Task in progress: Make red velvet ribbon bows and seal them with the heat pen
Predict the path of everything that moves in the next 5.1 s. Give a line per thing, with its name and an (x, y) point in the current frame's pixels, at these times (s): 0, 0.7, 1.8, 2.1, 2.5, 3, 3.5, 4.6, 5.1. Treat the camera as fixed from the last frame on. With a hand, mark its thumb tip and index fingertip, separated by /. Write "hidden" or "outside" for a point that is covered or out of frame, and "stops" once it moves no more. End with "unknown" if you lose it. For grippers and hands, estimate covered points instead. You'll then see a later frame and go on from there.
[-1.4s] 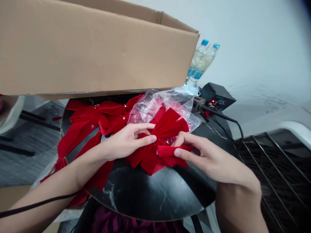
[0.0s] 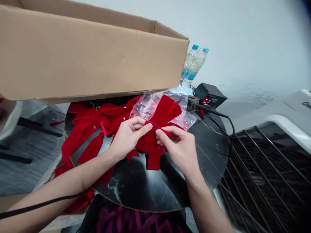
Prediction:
red velvet bow: (155, 131) (156, 128) (157, 128) (157, 135) (156, 131) (158, 131) (157, 141) (154, 138) (154, 136)
short red velvet strip: (155, 127) (155, 124) (157, 126) (157, 136) (156, 132) (158, 133) hidden hidden hidden
left hand: (154, 125)/(148, 128) (153, 124)/(148, 126) (153, 127)/(150, 121) (152, 137)/(146, 130) (154, 137)/(152, 130) (156, 138)/(147, 126) (156, 140)/(154, 142) (156, 140)/(149, 113) (159, 137)/(150, 118)
right hand: (157, 131)/(156, 132) (159, 128)/(162, 133) (161, 131)/(165, 135) (161, 138)/(167, 140) (161, 135)/(166, 136) (160, 135)/(163, 136) (167, 155)/(163, 157) (155, 139)/(156, 136) (157, 134)/(158, 137)

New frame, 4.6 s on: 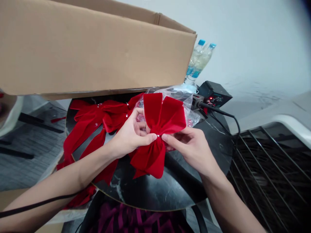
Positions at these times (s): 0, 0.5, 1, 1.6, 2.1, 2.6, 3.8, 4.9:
red velvet bow: (158, 137) (158, 135) (154, 131) (156, 144) (152, 143) (151, 143) (157, 144) (160, 136)
left hand: (161, 139)/(153, 111) (165, 136)/(155, 116) (158, 130)/(152, 117) (160, 144)/(153, 127) (154, 148)/(152, 129) (152, 152)/(153, 131) (161, 152)/(157, 133) (160, 142)/(152, 126)
right hand: (160, 138)/(161, 135) (162, 133)/(163, 136) (182, 138)/(185, 127) (173, 154)/(165, 152) (161, 149)/(155, 146) (159, 146)/(155, 147) (169, 145)/(164, 146) (170, 143)/(168, 139)

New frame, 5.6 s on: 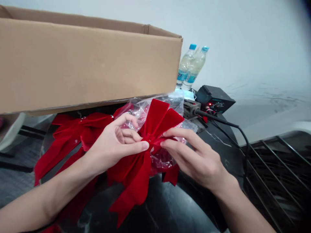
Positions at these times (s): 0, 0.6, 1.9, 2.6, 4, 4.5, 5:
red velvet bow: (150, 140) (150, 144) (135, 127) (136, 131) (149, 142) (152, 150) (153, 149)
left hand: (150, 143)/(136, 129) (152, 148)/(138, 133) (132, 125)/(117, 117) (136, 134)/(122, 122) (146, 148)/(134, 139) (152, 154)/(153, 150) (152, 152)/(155, 148)
right hand: (172, 147)/(165, 144) (166, 150)/(159, 150) (164, 196)/(161, 199) (147, 149)/(144, 144) (213, 170)/(210, 166) (200, 128)/(201, 137) (200, 112)/(205, 109)

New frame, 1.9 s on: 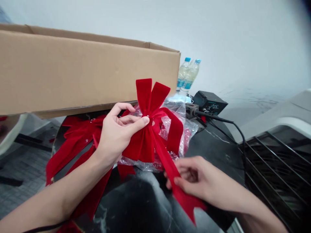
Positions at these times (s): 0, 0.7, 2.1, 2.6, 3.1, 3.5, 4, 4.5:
red velvet bow: (149, 120) (152, 123) (160, 135) (165, 140) (165, 140) (163, 144) (160, 148) (160, 148)
black corded heat pen: (209, 116) (209, 116) (209, 116) (209, 116) (212, 114) (251, 128) (218, 164) (214, 165)
left hand: (149, 118)/(134, 111) (154, 123)/(140, 115) (161, 136)/(150, 130) (165, 143)/(165, 141) (165, 142)/(166, 139) (163, 144)/(165, 141) (161, 149)/(165, 144) (161, 150)/(166, 146)
right hand: (178, 182)/(176, 185) (161, 139)/(158, 135) (218, 158)/(214, 156) (202, 124)/(203, 133) (200, 112)/(203, 110) (243, 121)/(245, 123) (198, 157)/(203, 156) (191, 161)/(192, 153)

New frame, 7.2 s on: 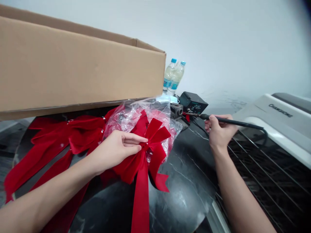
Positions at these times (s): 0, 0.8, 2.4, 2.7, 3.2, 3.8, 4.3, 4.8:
black corded heat pen: (216, 119) (191, 113) stops
red velvet bow: (100, 132) (100, 132) (100, 132) (98, 132) (99, 119) (101, 161) (131, 176) (131, 176)
short red velvet strip: hidden hidden (121, 147) (121, 147) (121, 147) (142, 133) (145, 127) (142, 125)
right hand: (211, 114)/(214, 117) (180, 112)/(182, 111) (138, 152)/(140, 147) (98, 135)/(95, 136) (93, 107)/(84, 98) (138, 137)/(139, 134) (157, 127)/(151, 127) (149, 130)/(149, 127)

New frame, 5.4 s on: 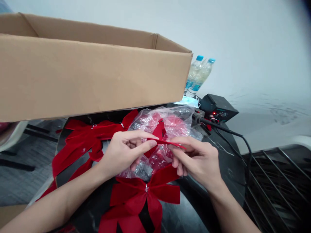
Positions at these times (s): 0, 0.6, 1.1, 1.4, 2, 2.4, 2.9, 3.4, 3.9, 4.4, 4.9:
red velvet bow: (146, 188) (146, 188) (146, 188) (146, 188) (147, 203) outside outside (155, 212) outside (171, 168) (177, 172)
short red velvet strip: (164, 142) (163, 143) (163, 146) (167, 157) (157, 208) outside outside outside outside (229, 203) (175, 171)
left hand: (158, 145)/(158, 141) (157, 146)/(156, 138) (157, 149)/(161, 144) (159, 166)/(162, 156) (143, 196)/(144, 192) (165, 227)/(165, 229) outside/(168, 213) outside/(178, 201) outside (176, 177)/(172, 164) (180, 184)/(176, 172)
right hand: (170, 148)/(166, 143) (167, 147)/(167, 138) (164, 150)/(161, 144) (178, 166)/(174, 165) (162, 218)/(156, 217) outside outside outside outside (235, 201)/(227, 198) (181, 180)/(178, 180)

